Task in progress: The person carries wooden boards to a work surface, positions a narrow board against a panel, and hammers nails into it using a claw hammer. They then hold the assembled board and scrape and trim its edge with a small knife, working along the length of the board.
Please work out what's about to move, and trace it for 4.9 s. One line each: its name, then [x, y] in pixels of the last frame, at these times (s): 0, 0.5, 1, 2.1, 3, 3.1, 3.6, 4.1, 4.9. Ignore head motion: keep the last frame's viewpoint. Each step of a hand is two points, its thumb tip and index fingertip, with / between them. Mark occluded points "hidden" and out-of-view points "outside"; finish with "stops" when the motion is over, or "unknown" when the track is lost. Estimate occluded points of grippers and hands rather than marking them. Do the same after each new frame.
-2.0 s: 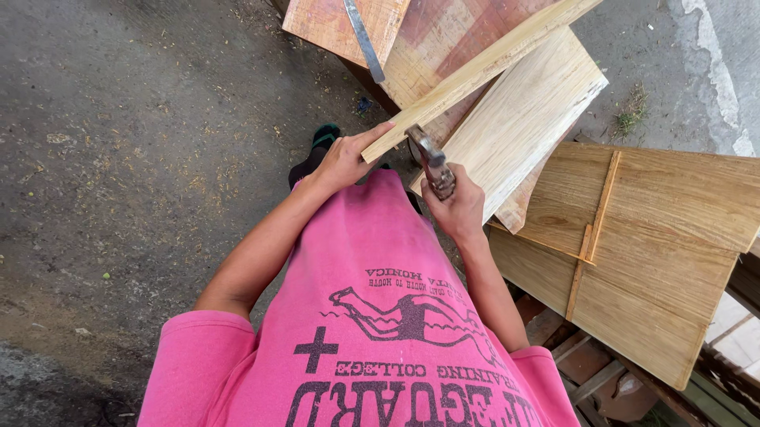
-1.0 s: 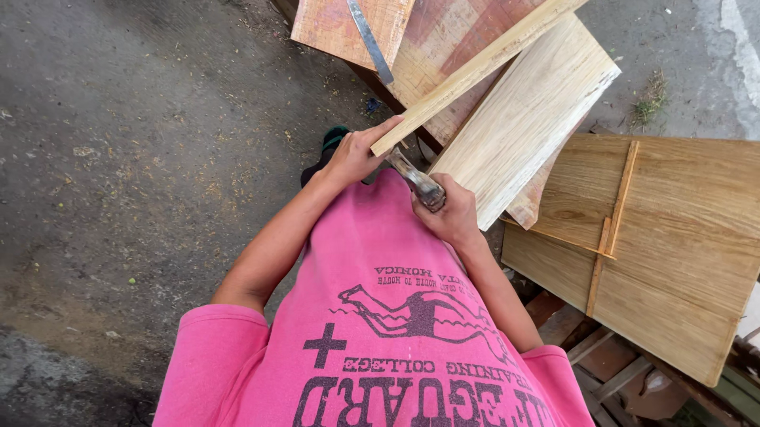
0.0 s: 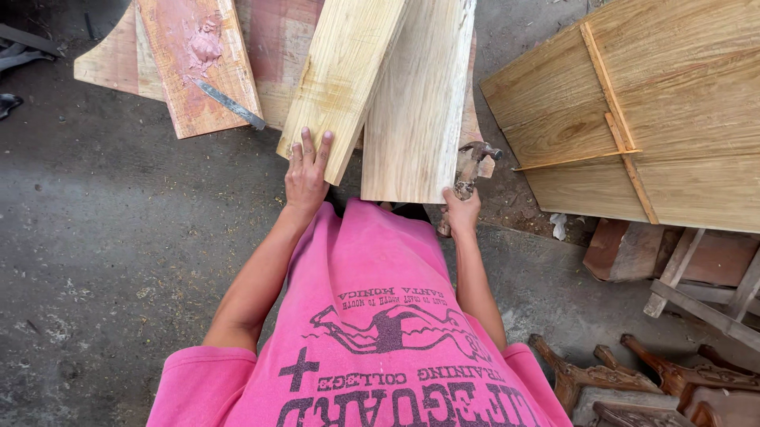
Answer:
yellowish wooden board with brown stain: [344, 65] [370, 49] [310, 119] stops
pale wooden board with white edge: [418, 89] [444, 128] [433, 132] [431, 118] [441, 110] [440, 110] [437, 107] [435, 108] [433, 113]
claw hammer: [468, 176] [505, 204] [481, 203] [524, 176] [544, 51] [570, 48] [551, 59] [546, 68] [501, 98]
left hand: [319, 163]/[328, 132] [321, 169]/[332, 139] [367, 178]/[354, 155] [385, 196]/[404, 150] [373, 195]/[398, 153] stops
right hand: [445, 190]/[454, 188] [483, 212]/[490, 210] [458, 203]/[460, 203] [489, 193]/[508, 189] [523, 73]/[540, 76] [532, 72]/[544, 70] [515, 87]/[528, 85] [509, 95]/[520, 95] [487, 126]/[501, 121]

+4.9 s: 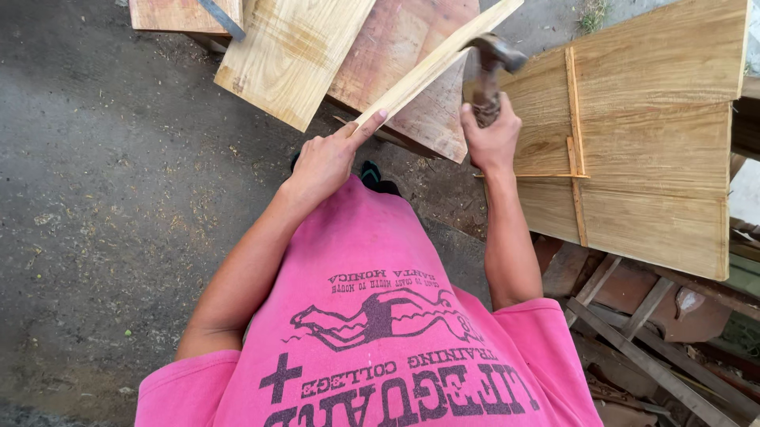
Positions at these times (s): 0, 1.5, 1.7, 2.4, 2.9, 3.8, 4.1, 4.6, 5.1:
pale wooden board with white edge: [425, 71] [422, 78] [409, 93] [404, 98] [401, 92] [398, 95] [400, 93] [416, 78] [414, 76]
claw hammer: [488, 83] [460, 106] [459, 109] [452, 128] [446, 120] [423, 159] [405, 165] [396, 160] [379, 173]
left hand: [344, 152]/[382, 111] [345, 159]/[368, 113] [322, 189]/[315, 150] [327, 186]/[327, 157] [336, 172]/[335, 145] [334, 175]/[335, 146] [332, 175]/[335, 145] [332, 173]/[336, 142] [329, 168]/[335, 137]
right hand: [469, 107]/[483, 106] [443, 129]/[456, 129] [441, 131]/[453, 131] [434, 153]/[447, 148] [429, 146]/[444, 144] [400, 176]/[414, 160] [393, 183]/[406, 171] [388, 183]/[400, 166] [374, 198]/[389, 185]

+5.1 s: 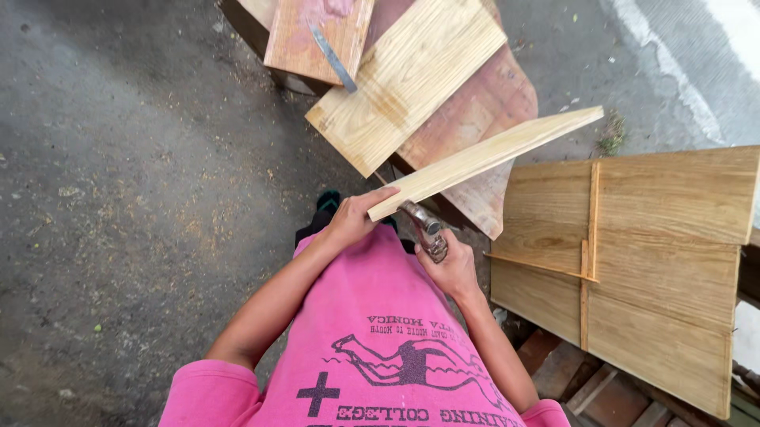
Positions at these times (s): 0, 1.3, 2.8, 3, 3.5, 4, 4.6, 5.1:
pale wooden board with white edge: [487, 154] [468, 128] [474, 144] stops
claw hammer: [427, 228] [511, 240] [337, 425] [304, 423] outside outside [452, 319] [493, 226]
left hand: [381, 212]/[396, 187] [390, 172]/[385, 160] outside outside outside outside [211, 211]/[212, 210] [234, 225]/[233, 214]
right hand: [418, 249]/[434, 241] [486, 240]/[487, 243] [336, 401]/[316, 411] [312, 397]/[292, 401] [322, 413]/[307, 416] [369, 419]/outside [423, 330]/[444, 329] [459, 243]/[491, 243]

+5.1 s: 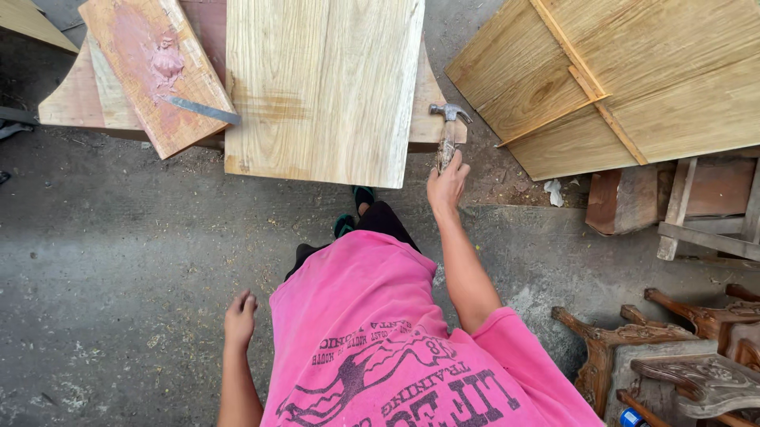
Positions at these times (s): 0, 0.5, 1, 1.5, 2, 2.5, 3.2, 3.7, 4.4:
pale wooden board with white edge: [366, 83] [366, 83] [366, 83] [366, 83] [366, 83] [368, 73] [352, 60] [180, 56] outside
claw hammer: [448, 136] [449, 132] [432, 130] [420, 133] stops
small metal knife: [203, 109] [203, 109] [203, 109] [205, 113] [259, 106] [397, 136] [409, 133] [388, 123] [233, 96]
left hand: [252, 294]/[248, 286] [245, 268]/[237, 260] [228, 206]/[229, 202] [221, 162]/[238, 159] [205, 172]/[217, 174] [330, 161]/[321, 147] [319, 119]/[323, 119] [187, 177]/[167, 184] outside
right hand: [434, 172]/[460, 151] [434, 174]/[462, 149] [424, 167]/[463, 146] [247, 134]/[261, 112] [305, 151]/[305, 148] [415, 174]/[420, 167] [424, 166]/[423, 162] [413, 161]/[410, 147] [237, 127]/[246, 123]

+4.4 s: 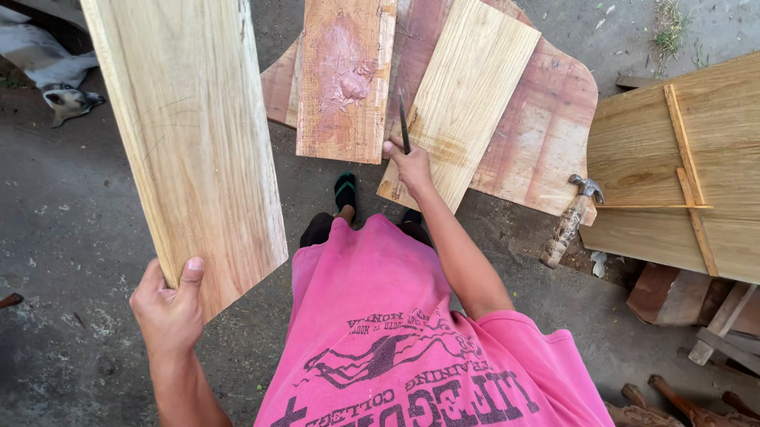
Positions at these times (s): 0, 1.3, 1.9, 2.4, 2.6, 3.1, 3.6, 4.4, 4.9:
pale wooden board with white edge: [196, 136] [507, 111] [499, 102] [491, 83] [496, 77] [479, 78] [473, 80] [501, 85] [514, 82]
small metal knife: [404, 123] [540, 234] [606, 199] [559, 123] [541, 108] [510, 133] [508, 128] [508, 126] [552, 82]
reddish board with pink putty: [346, 77] [534, 178] [551, 178] stops
left hand: [196, 256]/[187, 257] [387, 157]/[368, 149] [391, 174]/[372, 171] [404, 177]/[387, 173] [408, 177]/[391, 172] [398, 174]/[382, 166] [402, 177]/[387, 171] [413, 187]/[397, 182] [410, 186]/[394, 182]
right hand: [384, 144]/[388, 140] [505, 241]/[520, 241] [549, 205]/[554, 196] [556, 148]/[558, 137] [531, 134]/[533, 127] [498, 146]/[516, 135] [500, 145]/[515, 131] [496, 146]/[509, 128] [537, 93]/[544, 77]

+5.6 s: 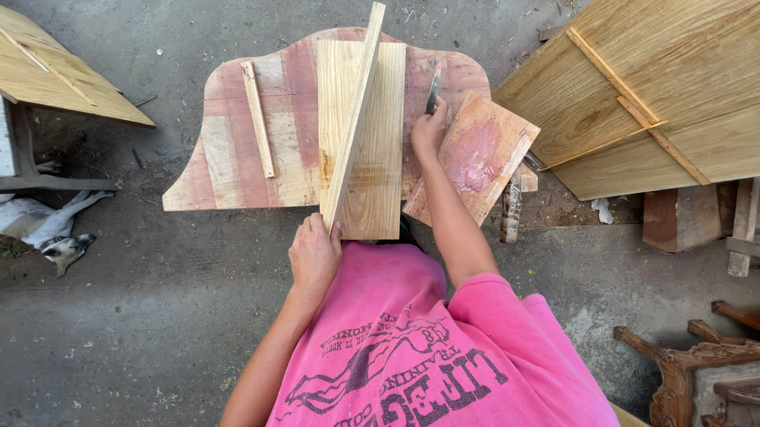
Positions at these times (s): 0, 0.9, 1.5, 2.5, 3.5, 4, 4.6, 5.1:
pale wooden board with white edge: [356, 116] [343, 165] [351, 160] [362, 139] [359, 172] [360, 190] [352, 189] [350, 186]
small metal knife: [433, 91] [479, 207] [475, 202] [450, 171] [454, 124] [458, 122] [449, 111] [441, 116]
left hand: [338, 224]/[323, 227] [331, 232]/[316, 232] [323, 247]/[310, 246] [325, 235]/[309, 210] [342, 208]/[333, 191] [351, 212]/[351, 183] [353, 205]/[345, 179] [348, 202]/[340, 177]
right hand: [429, 110]/[437, 90] [489, 232]/[487, 216] [486, 224]/[483, 209] [459, 188]/[457, 177] [457, 148]/[460, 138] [465, 137]/[463, 121] [463, 143]/[456, 122] [448, 135]/[446, 119]

